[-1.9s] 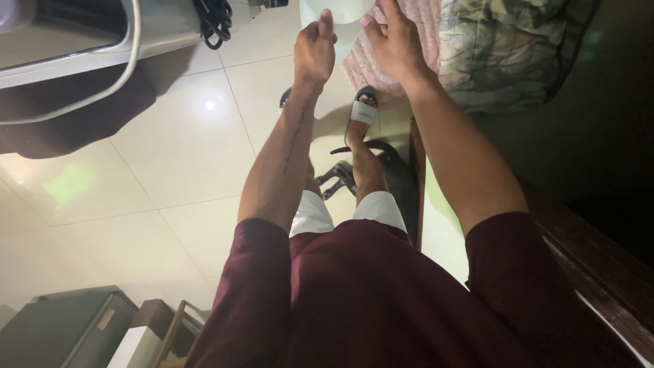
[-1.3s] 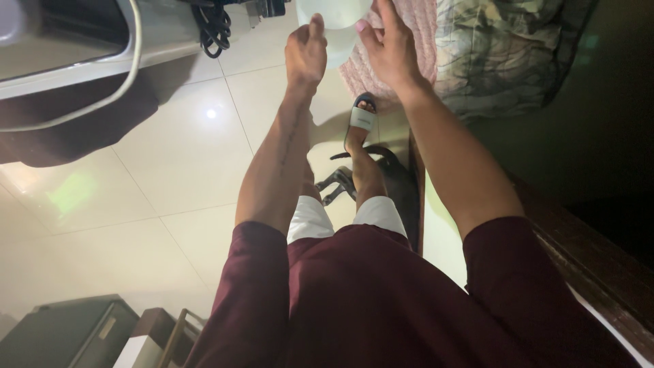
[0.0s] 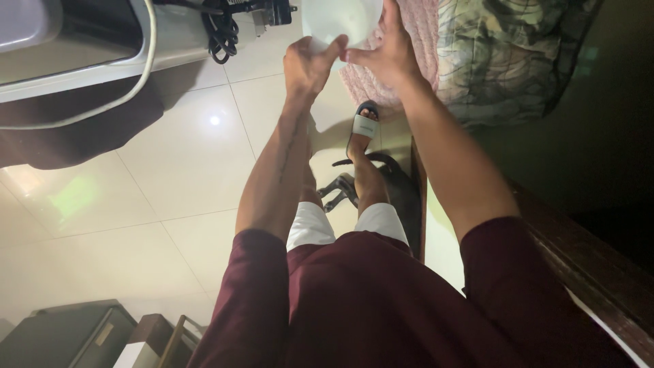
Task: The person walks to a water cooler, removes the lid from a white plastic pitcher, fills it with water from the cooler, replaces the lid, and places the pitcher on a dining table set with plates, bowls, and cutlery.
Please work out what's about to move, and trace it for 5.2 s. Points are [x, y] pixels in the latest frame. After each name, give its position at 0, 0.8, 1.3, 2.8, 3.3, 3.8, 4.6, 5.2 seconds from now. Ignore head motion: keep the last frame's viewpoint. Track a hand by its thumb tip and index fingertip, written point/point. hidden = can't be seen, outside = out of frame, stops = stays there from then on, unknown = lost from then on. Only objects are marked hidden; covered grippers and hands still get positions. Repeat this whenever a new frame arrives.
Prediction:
translucent white plastic pitcher: [340, 22] [338, 21] [340, 15] [341, 9] stops
left hand: [344, 40]/[329, 57] [349, 46]/[327, 52] [349, 47]/[329, 48] [315, 39]/[295, 24] [311, 19]/[310, 38] outside [295, 0]/outside outside
right hand: [344, 56]/outside [363, 42]/outside outside [375, 4]/outside [382, 4]/outside [380, 3]/outside outside outside

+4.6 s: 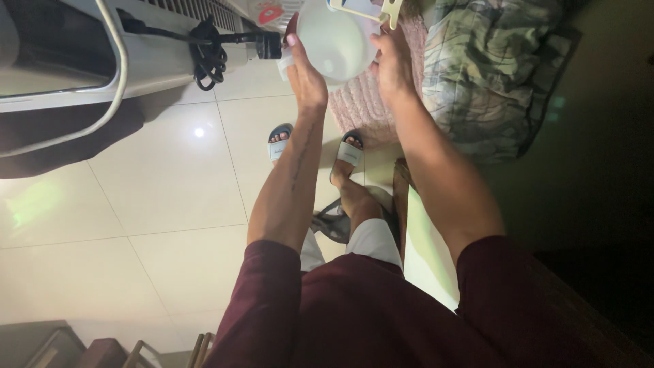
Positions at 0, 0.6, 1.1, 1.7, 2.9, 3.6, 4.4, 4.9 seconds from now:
cream water cooler tap lever: [376, 11] [376, 11] [376, 11] hidden hidden hidden [380, 19] [349, 39]
left hand: [291, 35]/[303, 17] [292, 32]/[301, 10] [295, 30]/[291, 7] [298, 30]/[320, 48] [287, 31]/[301, 19] [287, 31]/[303, 18] [289, 31]/[293, 15] [292, 32]/[296, 12]
right hand: [376, 37]/[379, 9] [384, 35]/[386, 8] [379, 38]/[386, 17] [380, 34]/[377, 24] [377, 40]/[378, 21] [376, 41]/[376, 20] [398, 22]/[404, 6] [363, 40]/[362, 23]

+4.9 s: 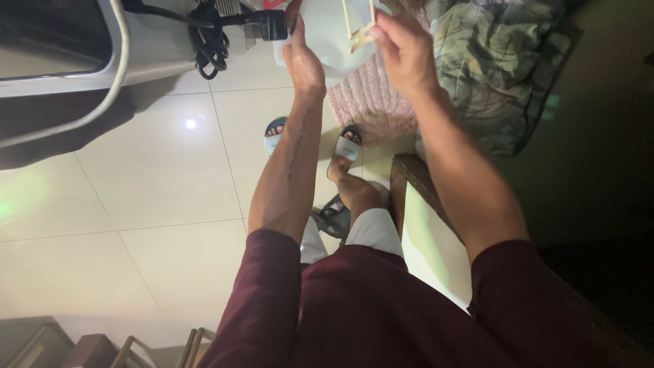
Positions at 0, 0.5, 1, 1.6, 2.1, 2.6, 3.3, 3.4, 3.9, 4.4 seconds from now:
translucent white plastic pitcher: [337, 36] [334, 37] [350, 61] [353, 165] outside hidden hidden hidden hidden hidden
cream water cooler tap lever: [360, 28] outside hidden hidden hidden hidden hidden hidden hidden hidden
left hand: [297, 19]/outside [294, 22]/[299, 1] [310, 43]/[319, 27] [259, 171]/[280, 118] unknown
right hand: [374, 29]/[373, 11] [360, 1]/outside [406, 38]/[400, 26] [480, 132]/[413, 83] unknown

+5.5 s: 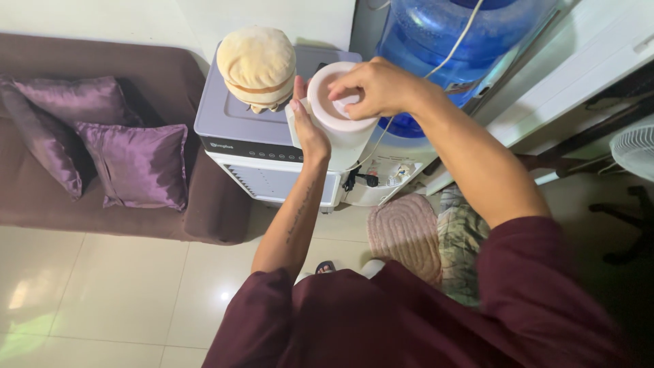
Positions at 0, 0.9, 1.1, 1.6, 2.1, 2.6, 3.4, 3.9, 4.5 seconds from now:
translucent white plastic pitcher: [335, 131] [305, 160] [252, 211] outside outside outside outside outside outside
pale pink round pitcher lid: [342, 96] [294, 139] [235, 196] outside outside outside outside outside outside
left hand: [292, 101]/[298, 78] [258, 158]/[235, 140] [202, 231]/[170, 214] outside outside outside outside outside outside
right hand: [347, 112]/[335, 95] [341, 120]/[321, 103] [281, 164]/[257, 152] outside outside outside outside outside outside

